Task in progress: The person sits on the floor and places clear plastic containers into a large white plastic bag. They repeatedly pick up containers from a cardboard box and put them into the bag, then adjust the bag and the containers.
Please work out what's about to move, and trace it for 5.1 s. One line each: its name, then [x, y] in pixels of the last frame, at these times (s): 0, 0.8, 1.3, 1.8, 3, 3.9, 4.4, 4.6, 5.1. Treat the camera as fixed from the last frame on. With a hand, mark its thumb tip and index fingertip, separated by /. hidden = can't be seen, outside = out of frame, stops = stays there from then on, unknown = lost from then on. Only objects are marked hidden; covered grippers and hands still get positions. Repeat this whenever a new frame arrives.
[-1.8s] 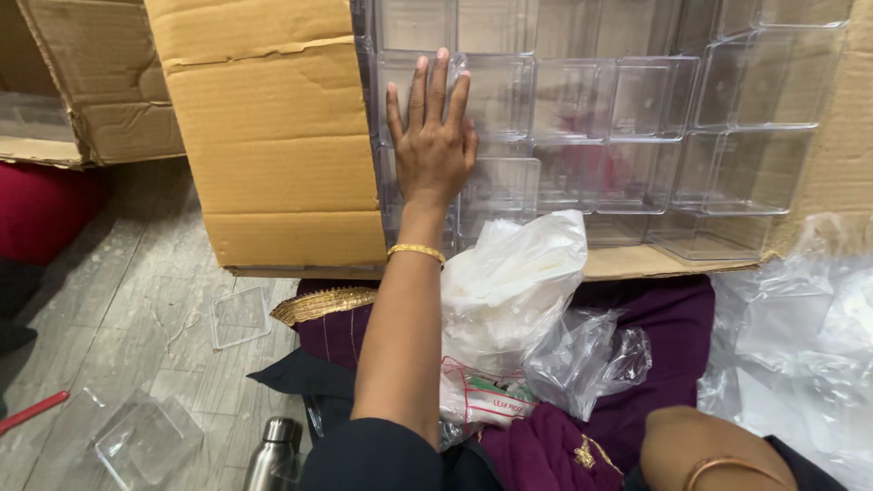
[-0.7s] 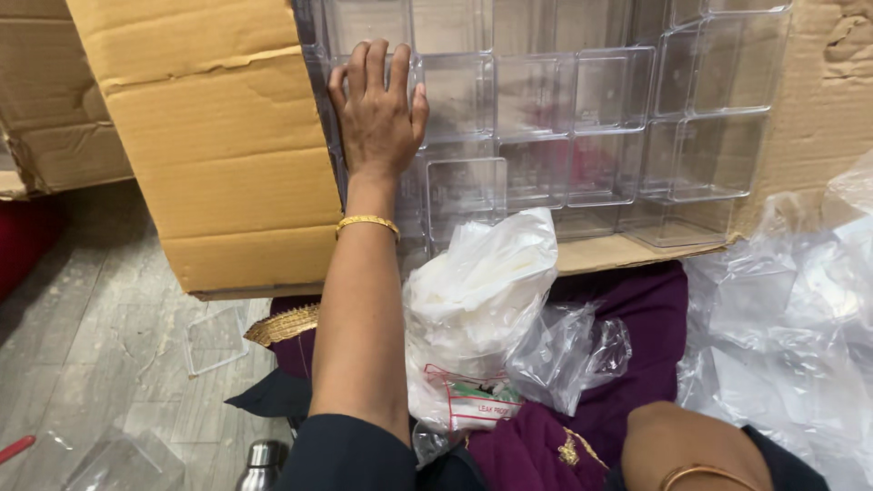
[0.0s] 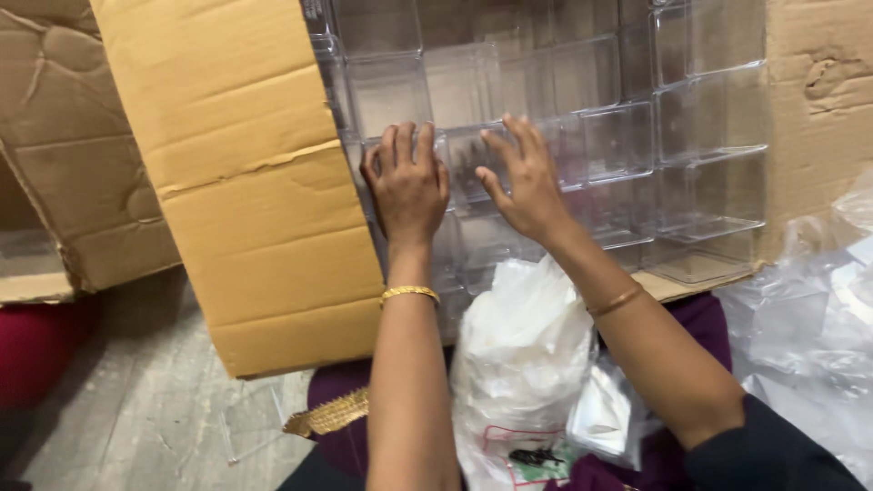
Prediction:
white plastic bag with red print: [521, 375] [521, 375] [521, 375] [513, 379] [504, 399] [555, 405] stops
bunch of thin translucent bags: hidden hidden hidden [510, 308] [655, 62] [475, 309] [469, 301] [471, 281] [464, 294]
left hand: [436, 156]/[427, 125] [417, 169]/[411, 133] [413, 166]/[411, 133] [417, 172]/[412, 136] [548, 354]/[567, 359] [477, 196]/[499, 184] [469, 187]/[472, 195] [451, 181]/[455, 183] [444, 185]/[429, 187]
right hand: [483, 174]/[490, 140] [473, 207]/[468, 206] [528, 302]/[523, 294] [532, 308]/[521, 283] [794, 9]/outside [541, 196]/[488, 152] [514, 204]/[516, 210] [511, 193]/[508, 201] [513, 199]/[502, 202]

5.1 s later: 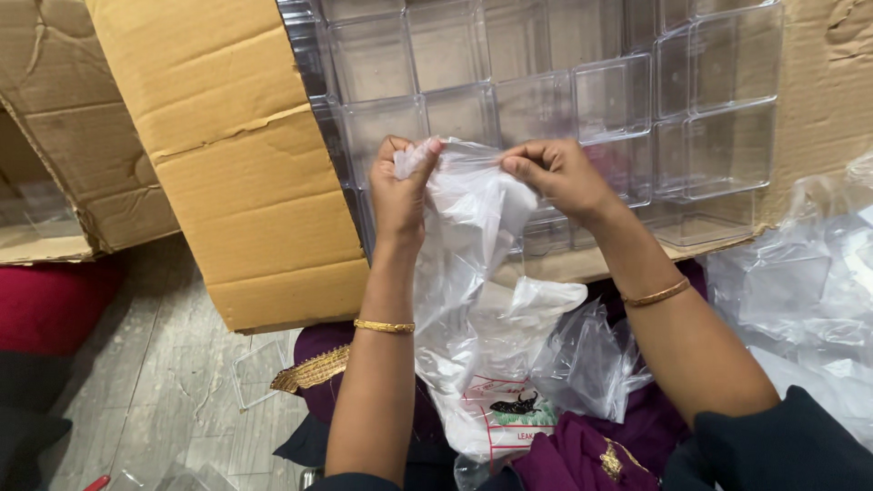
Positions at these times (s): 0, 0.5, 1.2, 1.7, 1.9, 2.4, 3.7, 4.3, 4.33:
bunch of thin translucent bags: [457, 259] [458, 274] [462, 297] [479, 294] [490, 273] [481, 289] [494, 273] [502, 259] [502, 258]
clear plastic bag: hidden hidden [514, 230] [565, 182] [595, 154] [610, 125] [629, 176] stops
clear plastic container: hidden hidden hidden [540, 153] [559, 127] [568, 151] [622, 221] stops
left hand: [435, 148]/[420, 151] [435, 161]/[454, 160] [433, 203]/[432, 187] [475, 158]/[488, 144] [498, 108]/[514, 119] [500, 118]/[498, 123] [485, 163]/[489, 149] [473, 118]/[483, 134] [475, 112]/[482, 127]
right hand: [508, 163]/[498, 166] [515, 160]/[500, 160] [528, 170]/[514, 165] [591, 147]/[584, 131] [600, 102]/[592, 100] [607, 124]/[576, 103] [537, 171]/[532, 166] [622, 126]/[611, 147] [639, 112]/[626, 128]

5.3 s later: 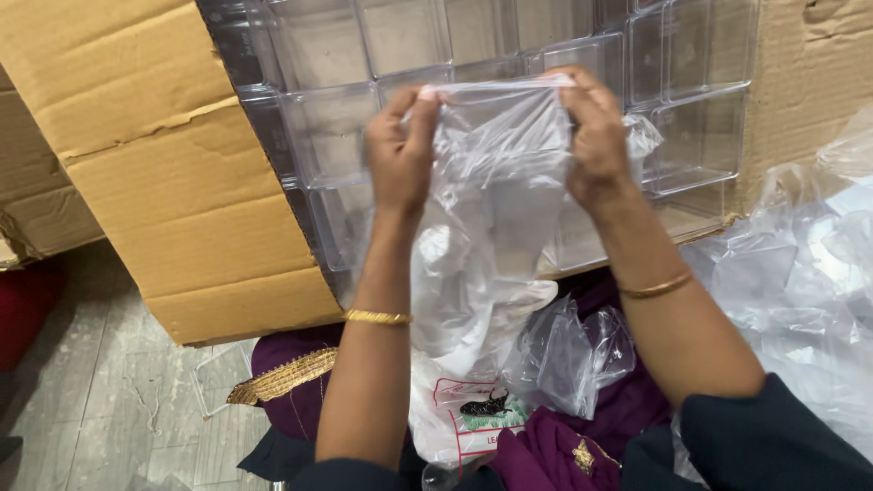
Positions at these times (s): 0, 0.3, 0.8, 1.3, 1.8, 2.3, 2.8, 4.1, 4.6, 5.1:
bunch of thin translucent bags: [450, 266] [419, 270] [421, 270] [455, 259] [476, 254] [482, 272] [489, 232] [436, 291] [446, 307] [441, 278]
clear plastic bag: [502, 177] [422, 197] [480, 224] [569, 268] [594, 310] stops
clear plastic container: [498, 130] [401, 146] [508, 229] [576, 288] [591, 315] stops
clear plastic bag: hidden hidden hidden hidden hidden hidden [548, 139] [383, 214] [400, 155] [474, 345]
clear plastic container: hidden hidden hidden hidden hidden hidden hidden [433, 155] [419, 178] [490, 354]
left hand: [429, 97]/[448, 106] [338, 115]/[347, 115] [439, 108]/[436, 124] [429, 104]/[458, 99] [432, 118]/[460, 114] [482, 140]/[486, 143] [484, 78]/[474, 90] [364, 135]/[386, 156] [347, 174]/[352, 162] [464, 158]/[451, 152]
right hand: [559, 90]/[543, 80] [453, 102]/[438, 100] [516, 133]/[476, 153] [576, 202]/[563, 198] [502, 151]/[502, 146] [535, 127]/[522, 125] [610, 43]/[605, 41] [497, 109]/[488, 102] [446, 138]/[430, 133] [478, 279]/[462, 280]

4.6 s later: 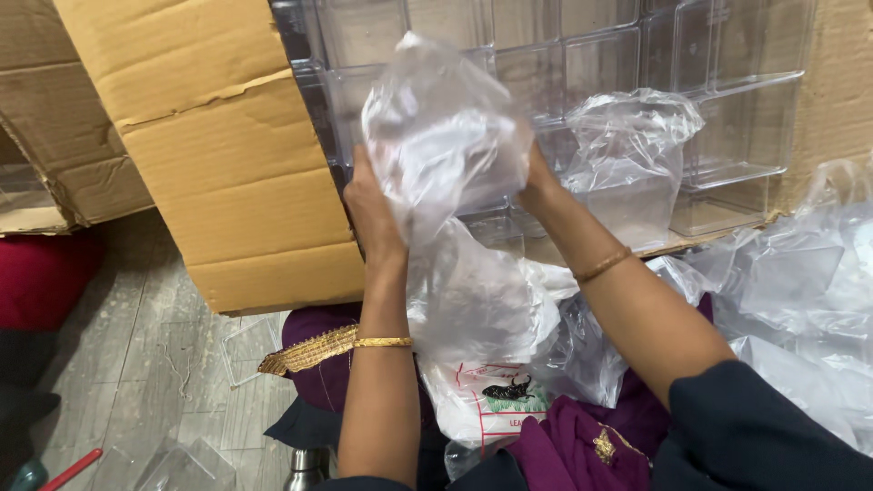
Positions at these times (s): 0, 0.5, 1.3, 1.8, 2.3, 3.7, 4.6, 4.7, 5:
large cardboard box of containers: [491, 71] [491, 71] [491, 71] [491, 71] [495, 72] [472, 81] [492, 71] [497, 64] [519, 56]
bunch of thin translucent bags: [471, 293] [471, 262] [464, 285] [457, 269] [429, 289] [273, 320] [276, 309] [288, 315] [299, 297]
clear plastic bag: [439, 136] [512, 324] [589, 233] stops
clear plastic container: [450, 164] [517, 339] hidden hidden hidden hidden hidden hidden hidden
left hand: [381, 156]/[385, 145] [502, 143]/[487, 137] [430, 155]/[434, 135] [403, 142]/[428, 163] [359, 190]/[294, 174] [232, 233]/[245, 240] [255, 225]/[271, 243] [277, 229]/[291, 247] [264, 215]/[274, 235]
right hand: [480, 124]/[463, 119] [509, 264]/[490, 266] [490, 157]/[486, 153] [498, 116]/[480, 116] [471, 163]/[456, 139] [438, 134]/[441, 101] [468, 128]/[463, 107] [483, 117]/[479, 96] [493, 120]/[503, 79]

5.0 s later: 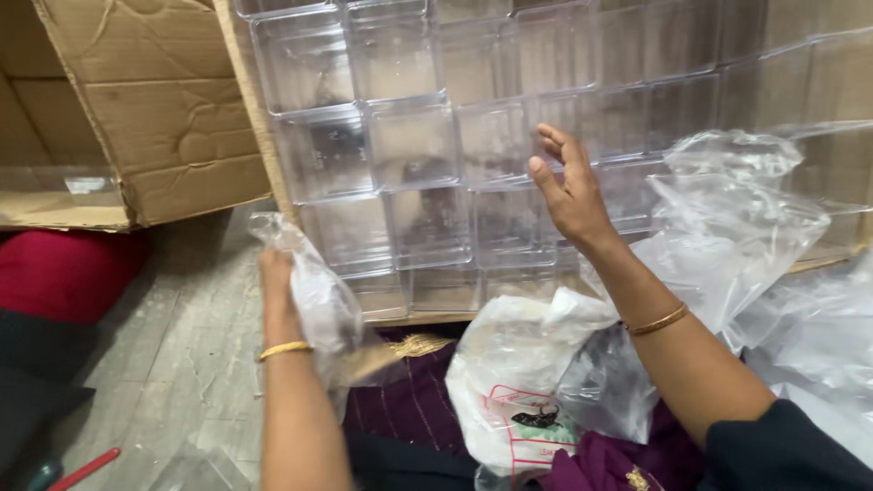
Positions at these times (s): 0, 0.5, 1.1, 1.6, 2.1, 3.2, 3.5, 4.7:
large cardboard box of containers: [552, 109] [529, 120] [545, 113] [529, 117] [504, 120] [493, 116] stops
bunch of thin translucent bags: [325, 314] [295, 310] [335, 368] [303, 341] [287, 309] [358, 269] [370, 284] [379, 238]
clear plastic bag: hidden hidden hidden hidden hidden hidden [430, 275] [436, 180]
left hand: [302, 233]/[308, 252] [224, 233]/[226, 219] [308, 312]/[274, 310] [291, 264]/[269, 268] [247, 243]/[221, 249] [411, 147]/[384, 149] [394, 144]/[386, 161] [381, 110]/[365, 104]
right hand: [532, 162]/[543, 127] [535, 178]/[545, 143] [872, 143]/outside [808, 127]/[802, 165] [783, 163]/[829, 187] [522, 110]/[507, 84] [415, 180]/[411, 150] [479, 85]/[476, 81]

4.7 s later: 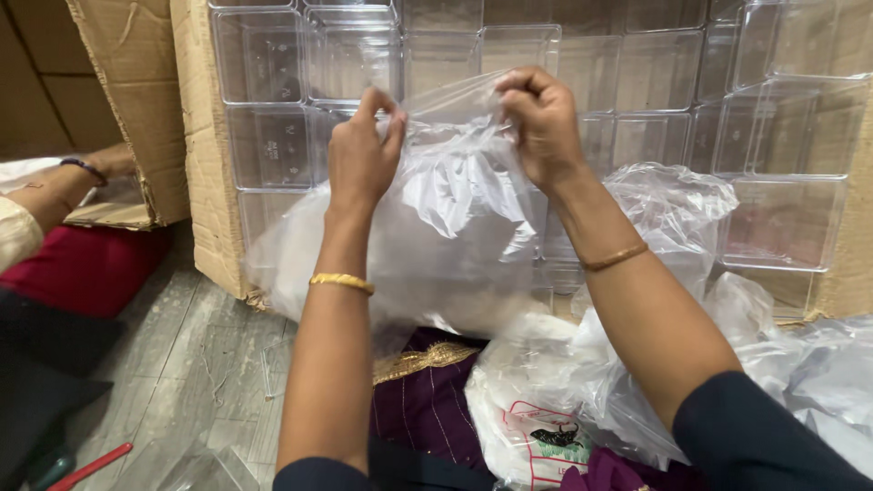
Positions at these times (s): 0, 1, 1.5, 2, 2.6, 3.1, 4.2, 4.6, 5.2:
bunch of thin translucent bags: [396, 245] [349, 290] [334, 285] [363, 274] [367, 279] [377, 273] [332, 312] [314, 290] [319, 294]
clear plastic bag: [457, 191] [394, 214] [455, 312] [549, 228] stops
clear plastic container: hidden [376, 169] [467, 334] [563, 241] stops
clear plastic bag: hidden hidden hidden hidden hidden [423, 230] [444, 246] [389, 231] [444, 261]
clear plastic container: hidden hidden hidden [437, 154] [437, 154] [437, 154] [433, 178] [379, 170] [454, 295]
left hand: [404, 120]/[387, 114] [329, 158]/[333, 156] [412, 144]/[404, 152] [345, 142]/[391, 153] [378, 172]/[385, 163] [382, 179]/[398, 168] [389, 190]/[391, 170] [318, 156]/[332, 155] [396, 136]/[391, 155]
right hand: [502, 98]/[499, 94] [424, 123]/[417, 127] [417, 239]/[417, 265] [485, 149]/[494, 105] [432, 184]/[426, 191] [439, 175]/[425, 171] [498, 175]/[481, 163] [427, 126]/[419, 125] [448, 148]/[419, 178]

